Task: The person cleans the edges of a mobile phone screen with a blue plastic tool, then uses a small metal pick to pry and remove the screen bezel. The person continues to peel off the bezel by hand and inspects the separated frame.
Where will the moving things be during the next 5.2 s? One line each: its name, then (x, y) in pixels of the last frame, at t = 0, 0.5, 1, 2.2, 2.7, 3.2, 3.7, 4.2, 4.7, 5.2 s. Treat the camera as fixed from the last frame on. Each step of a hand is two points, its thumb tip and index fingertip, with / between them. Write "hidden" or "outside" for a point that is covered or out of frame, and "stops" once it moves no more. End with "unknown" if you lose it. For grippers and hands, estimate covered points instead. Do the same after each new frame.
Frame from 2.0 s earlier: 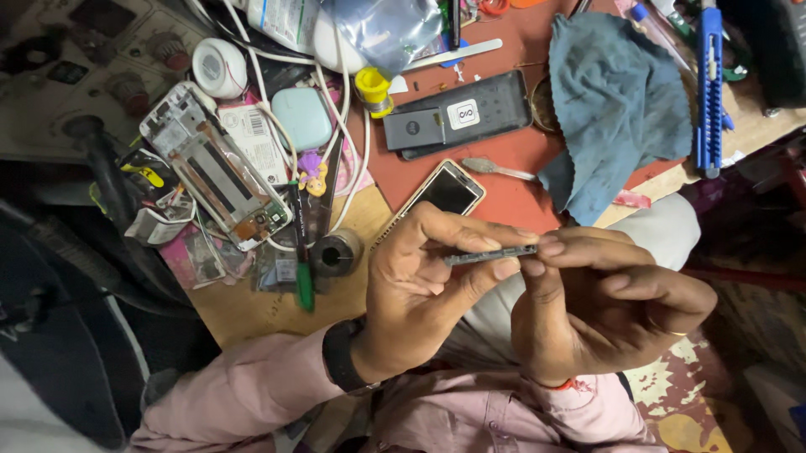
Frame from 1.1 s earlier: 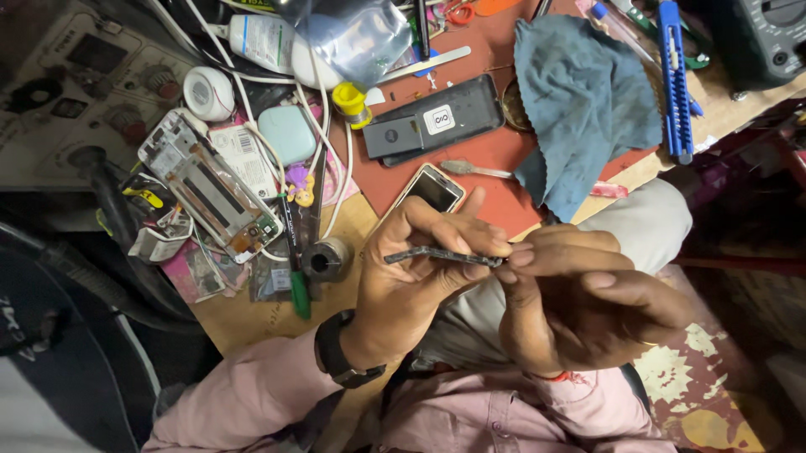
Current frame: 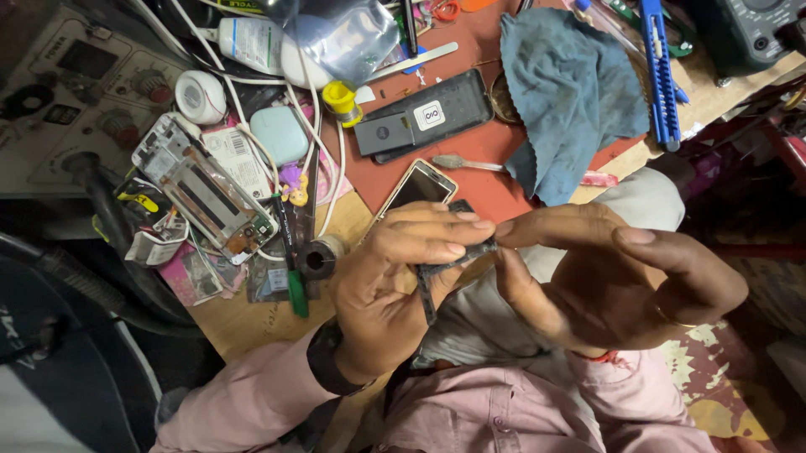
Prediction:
left hand: (469, 260)/(448, 251) (465, 264)/(447, 262) (467, 266)/(441, 255) (464, 273)/(444, 265) (472, 269)/(449, 247) (470, 274)/(447, 251) (465, 274)/(448, 255) (467, 272)/(448, 251) (463, 279)/(433, 259) (451, 259)/(424, 226)
right hand: (496, 245)/(611, 224) (485, 243)/(597, 224) (513, 251)/(545, 236) (496, 243)/(522, 240) (503, 252)/(518, 234) (498, 259)/(500, 254) (504, 275)/(501, 275) (501, 274)/(501, 273) (496, 264)/(505, 252) (510, 286)/(524, 255)

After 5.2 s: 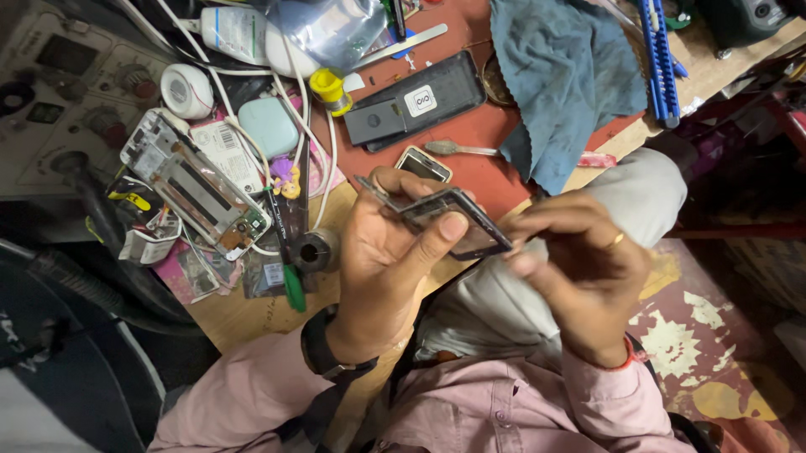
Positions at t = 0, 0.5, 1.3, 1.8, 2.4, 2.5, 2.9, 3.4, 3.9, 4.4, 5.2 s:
black phone screen bezel with clear window: (453, 224) (500, 260) (504, 235) (493, 237) (501, 252) (500, 251) (496, 249) (498, 259) (492, 250) (457, 233) (483, 231)
left hand: (455, 226)/(426, 195) (497, 278)/(496, 257) (480, 259)/(507, 237) (484, 272)/(504, 249) (469, 276)/(509, 254) (464, 284)/(506, 254) (458, 279)/(497, 241) (493, 269)/(498, 249) (483, 258)/(490, 230) (473, 233)/(473, 214) (473, 244)/(484, 214)
right hand: (516, 252)/(530, 220) (548, 245)/(562, 237) (530, 244)/(566, 240) (547, 249)/(557, 254) (558, 241)/(578, 242) (561, 238)/(565, 245) (550, 222)/(564, 239) (533, 245)/(548, 253) (488, 300)/(499, 311) (517, 362)/(515, 357) (479, 280)/(479, 265)

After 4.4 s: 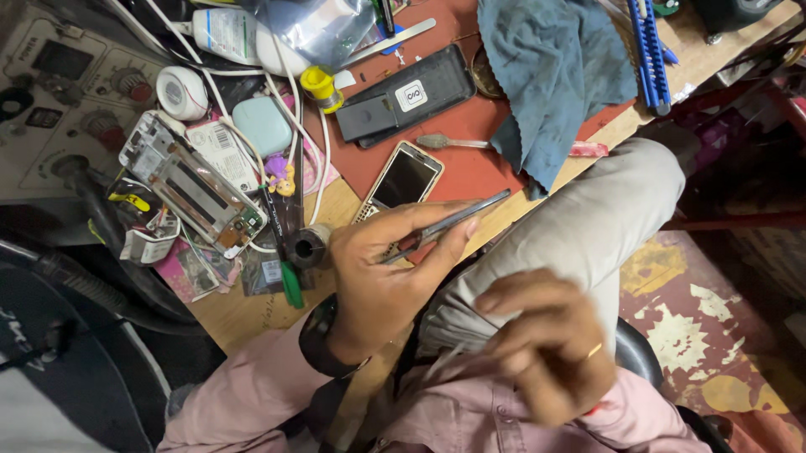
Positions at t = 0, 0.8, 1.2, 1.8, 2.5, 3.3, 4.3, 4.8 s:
black phone screen bezel with clear window: (447, 224) (472, 221) (454, 230) (469, 248) (465, 251) (474, 259) (473, 249) (473, 247)
left hand: (463, 223)/(462, 205) (462, 234)/(471, 204) (472, 236)/(474, 213) (483, 258)/(489, 240) (480, 263)/(486, 243) (481, 272)/(489, 251) (483, 260)/(488, 238) (481, 255)/(488, 224)
right hand: (509, 351)/(507, 346) (476, 273)/(475, 258) (514, 273)/(514, 259) (543, 261)/(583, 266) (549, 262)/(579, 264) (573, 278)/(630, 264) (552, 234)/(604, 238) (571, 223)/(597, 219)

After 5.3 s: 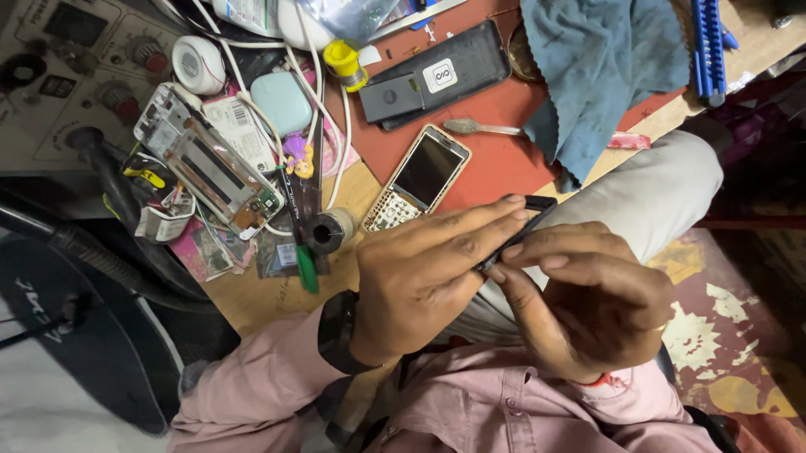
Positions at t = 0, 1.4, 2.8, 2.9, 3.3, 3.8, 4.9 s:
black phone screen bezel with clear window: (514, 234) (492, 217) (518, 236) (517, 237) (492, 246) (516, 236) (529, 220)
left hand: (481, 251)/(516, 205) (498, 247)/(502, 192) (495, 257)/(515, 212) (494, 255)/(516, 212) (495, 246)/(504, 215) (522, 246)/(526, 196) (495, 230)/(503, 181)
right hand: (505, 263)/(574, 259) (506, 277)/(596, 285) (510, 254)/(538, 238) (518, 257)/(528, 239) (532, 225)/(527, 218) (554, 215)/(564, 216) (648, 249)/(630, 246)

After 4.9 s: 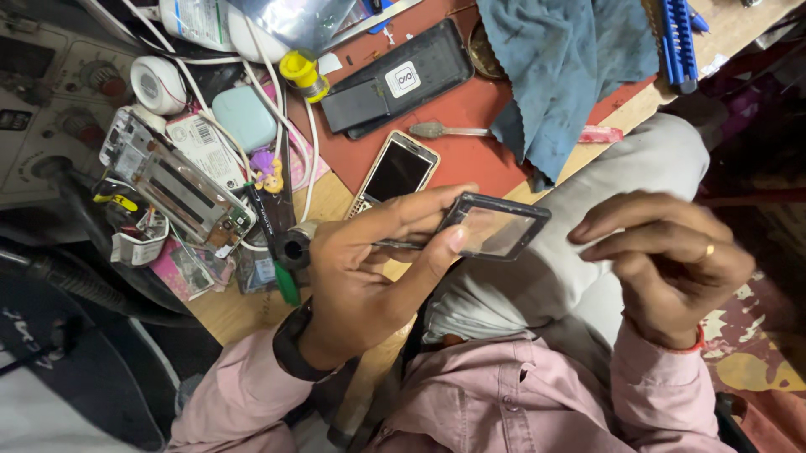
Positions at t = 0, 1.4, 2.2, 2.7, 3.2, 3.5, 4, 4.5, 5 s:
black phone screen bezel with clear window: (486, 229) (464, 220) (483, 208) (487, 220) (464, 249) (474, 250) (485, 254) (483, 241) (492, 247)
left hand: (452, 241)/(458, 189) (463, 228)/(467, 186) (461, 236)/(467, 195) (465, 247)/(470, 203) (471, 253)/(472, 208) (478, 258)/(478, 216) (476, 260)/(482, 208) (470, 249)/(474, 201) (477, 244)/(485, 210)
right hand: (609, 252)/(596, 247) (491, 212)/(557, 184) (496, 229)/(567, 229) (510, 217)/(522, 214) (500, 216)/(512, 218) (500, 212)/(516, 221) (511, 238)/(527, 234) (516, 225)/(516, 217) (517, 252)/(522, 243)

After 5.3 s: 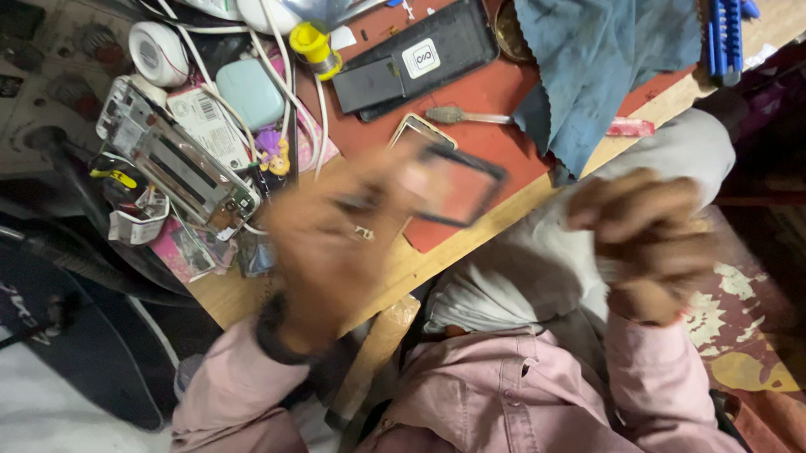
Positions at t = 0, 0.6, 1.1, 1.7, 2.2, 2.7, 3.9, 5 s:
black phone screen bezel with clear window: (451, 186) (454, 189) (454, 192) (454, 190) (483, 231) (482, 229) (494, 240) (481, 235)
left hand: (435, 173)/(443, 131) (421, 188)/(413, 146) (427, 194)/(419, 150) (428, 196)/(421, 156) (469, 225)/(471, 181) (476, 223)/(476, 179) (480, 235)/(479, 192) (451, 230)/(444, 191)
right hand: (614, 262)/(630, 253) (537, 263)/(556, 247) (495, 252)/(500, 250) (518, 268)/(494, 243) (528, 233)/(565, 254) (539, 225)/(567, 247) (547, 245)/(608, 221) (595, 229)/(648, 226)

